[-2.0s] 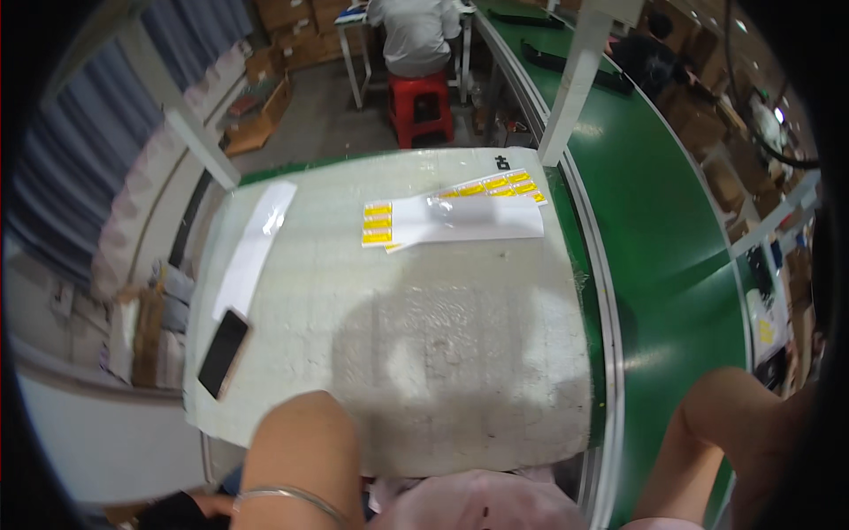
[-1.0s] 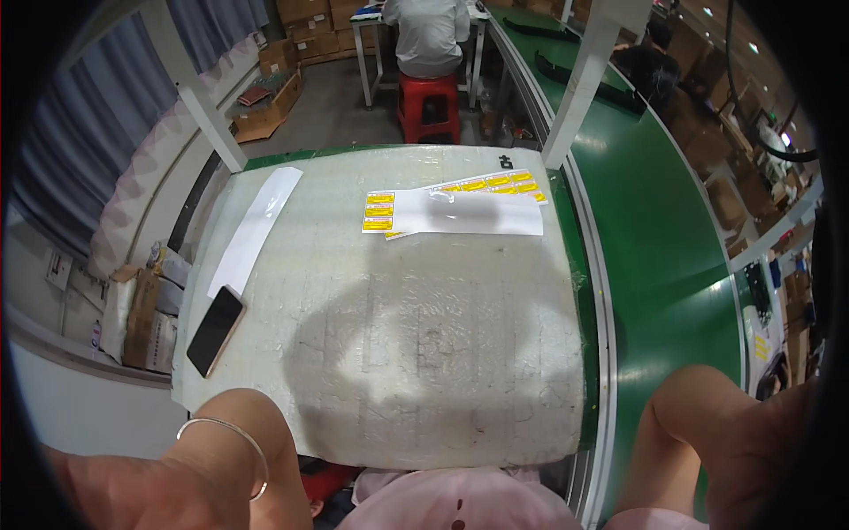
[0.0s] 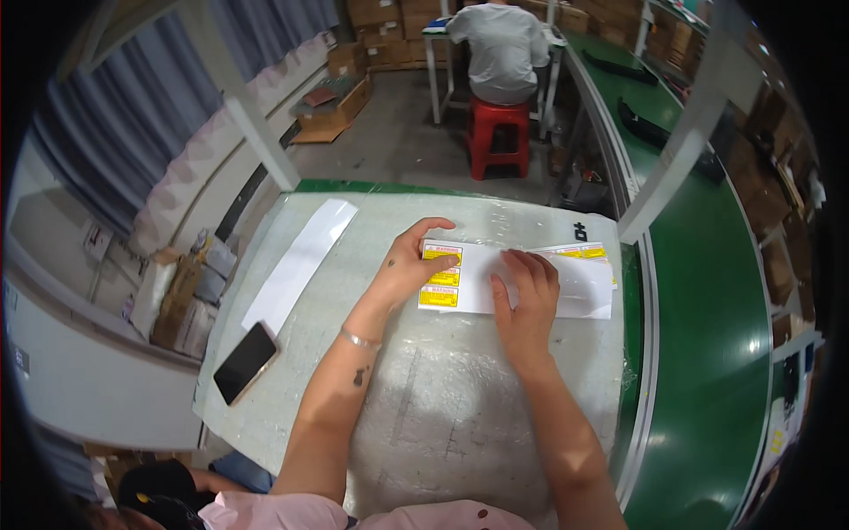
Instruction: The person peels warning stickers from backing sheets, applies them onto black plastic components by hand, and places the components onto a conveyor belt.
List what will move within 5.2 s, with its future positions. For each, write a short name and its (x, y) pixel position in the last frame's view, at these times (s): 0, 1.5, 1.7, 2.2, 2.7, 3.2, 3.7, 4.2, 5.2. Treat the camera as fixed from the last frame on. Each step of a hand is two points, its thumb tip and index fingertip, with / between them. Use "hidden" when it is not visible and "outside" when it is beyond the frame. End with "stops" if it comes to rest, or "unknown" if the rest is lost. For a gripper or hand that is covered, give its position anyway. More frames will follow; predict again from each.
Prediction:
nearly empty sticker backing sheet: (515, 281) (515, 269) (476, 237) (491, 308) (514, 299) (519, 279) (520, 277) (522, 281) (524, 274)
yellow warning sticker: (439, 298) (475, 325) (400, 358) (521, 261) (593, 195) (630, 215) (629, 226) (643, 240) (683, 225)
left hand: (456, 260)/(456, 243) (467, 250)/(476, 245) (416, 227)/(412, 212) (419, 273)/(410, 249) (455, 271)/(458, 258) (452, 270)/(447, 259) (456, 272)/(456, 255) (463, 263)/(461, 253) (450, 231)/(445, 235)
right hand: (497, 279)/(507, 253) (488, 304)/(492, 290) (407, 375)/(400, 364) (582, 268)/(623, 205) (554, 269)/(594, 211) (588, 275)/(628, 228) (590, 273)/(625, 237) (605, 276)/(641, 246) (624, 238)/(668, 237)

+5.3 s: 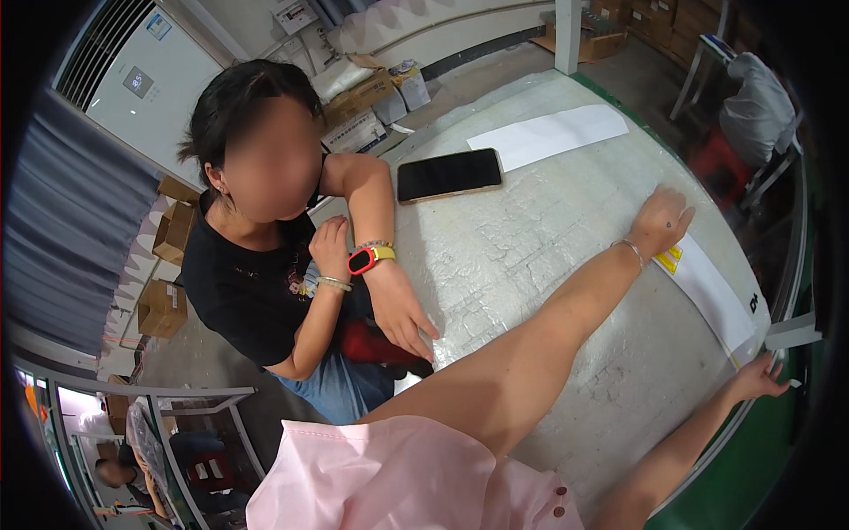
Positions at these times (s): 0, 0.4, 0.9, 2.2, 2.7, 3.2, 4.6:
black plastic component: hidden hidden hidden hidden (742, 470) (734, 511) (678, 436)
nearly empty sticker backing sheet: (708, 293) (711, 295) (709, 294) (713, 309) (698, 294) (727, 322) (723, 318)
yellow warning sticker: (795, 383) (785, 392) hidden hidden hidden hidden (726, 428)
left hand: (689, 212)/(678, 210) (690, 215)/(681, 211) (688, 217)/(679, 215) (689, 231)/(688, 231) (677, 215)/(672, 207) (690, 259)/(702, 254) (660, 326)/(676, 260)
right hand: (770, 345)/(782, 379) (767, 353)/(773, 393) (771, 366)/(770, 399) (783, 406)/(793, 396) unknown

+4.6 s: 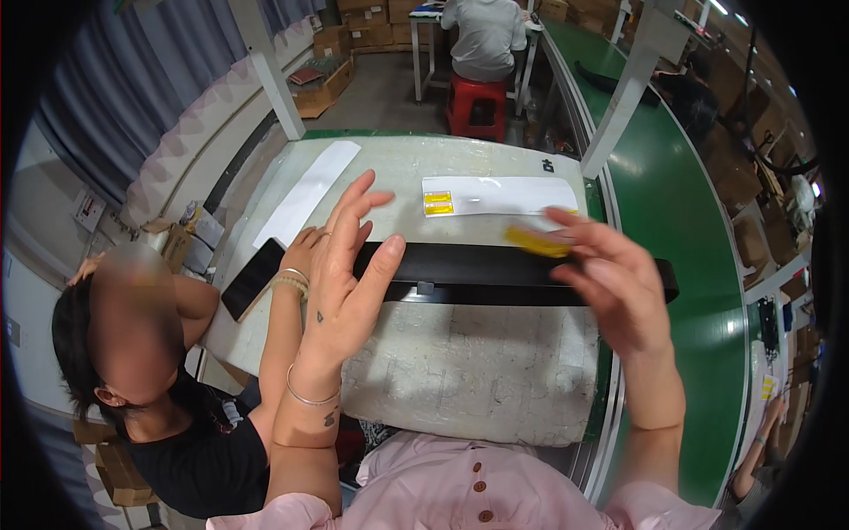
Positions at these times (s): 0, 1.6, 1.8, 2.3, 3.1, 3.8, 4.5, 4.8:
yellow warning sticker: (536, 241) (432, 281) (433, 282) (430, 289) (430, 290) (430, 288) (425, 286) (433, 279)
left hand: (399, 237)/(391, 197) (410, 276)/(395, 277) (412, 280)/(395, 280) (408, 284)/(391, 285) (410, 288)/(391, 288) (411, 288)/(392, 288) (398, 275)/(371, 277) (405, 309)/(411, 284)
right hand: (594, 264)/(561, 236) (460, 269)/(475, 276) (460, 271)/(475, 277) (460, 279)/(471, 282) (459, 281)/(474, 284) (458, 279)/(473, 282) (463, 281)/(476, 274) (442, 344)/(426, 288)

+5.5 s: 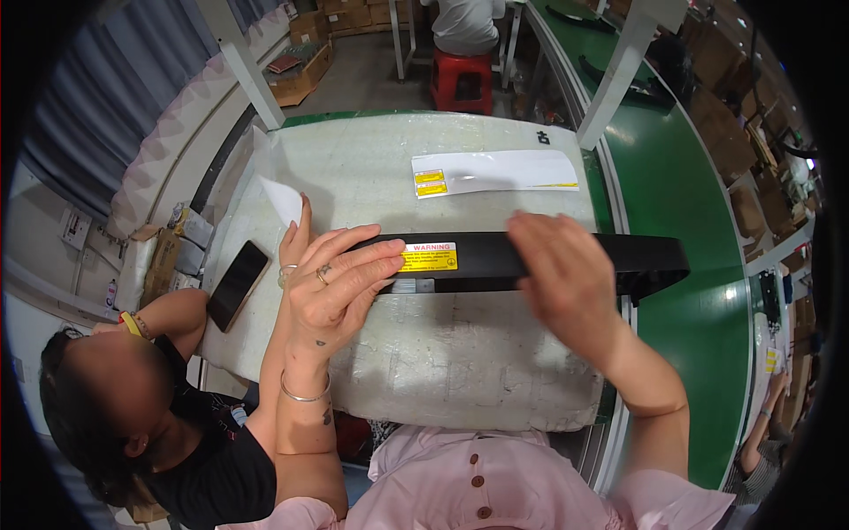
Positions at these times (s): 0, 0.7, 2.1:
black plastic component: (504, 261) (720, 360) (756, 355)
nearly empty sticker backing sheet: (495, 172) (498, 174) (506, 140)
left hand: (394, 271)/(399, 257) (443, 179)/(431, 162) (463, 168)/(462, 157)
right hand: (532, 273)/(515, 231) (742, 378)/(747, 376) (477, 177)/(479, 156)

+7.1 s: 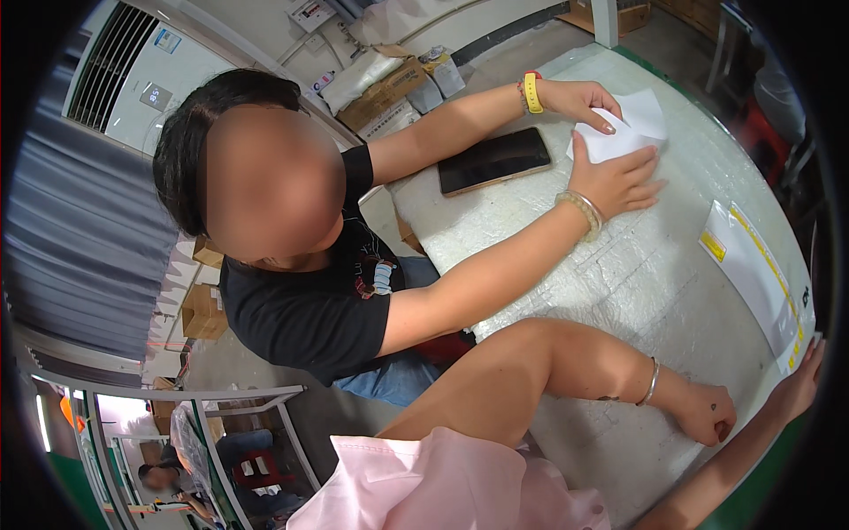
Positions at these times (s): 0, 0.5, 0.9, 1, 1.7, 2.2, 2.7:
left hand: (709, 441)/(712, 442) (705, 437)/(708, 439) (711, 453)/(714, 453) (709, 452)/(711, 449) (686, 427)/(688, 431) (730, 432)/(727, 431) unknown

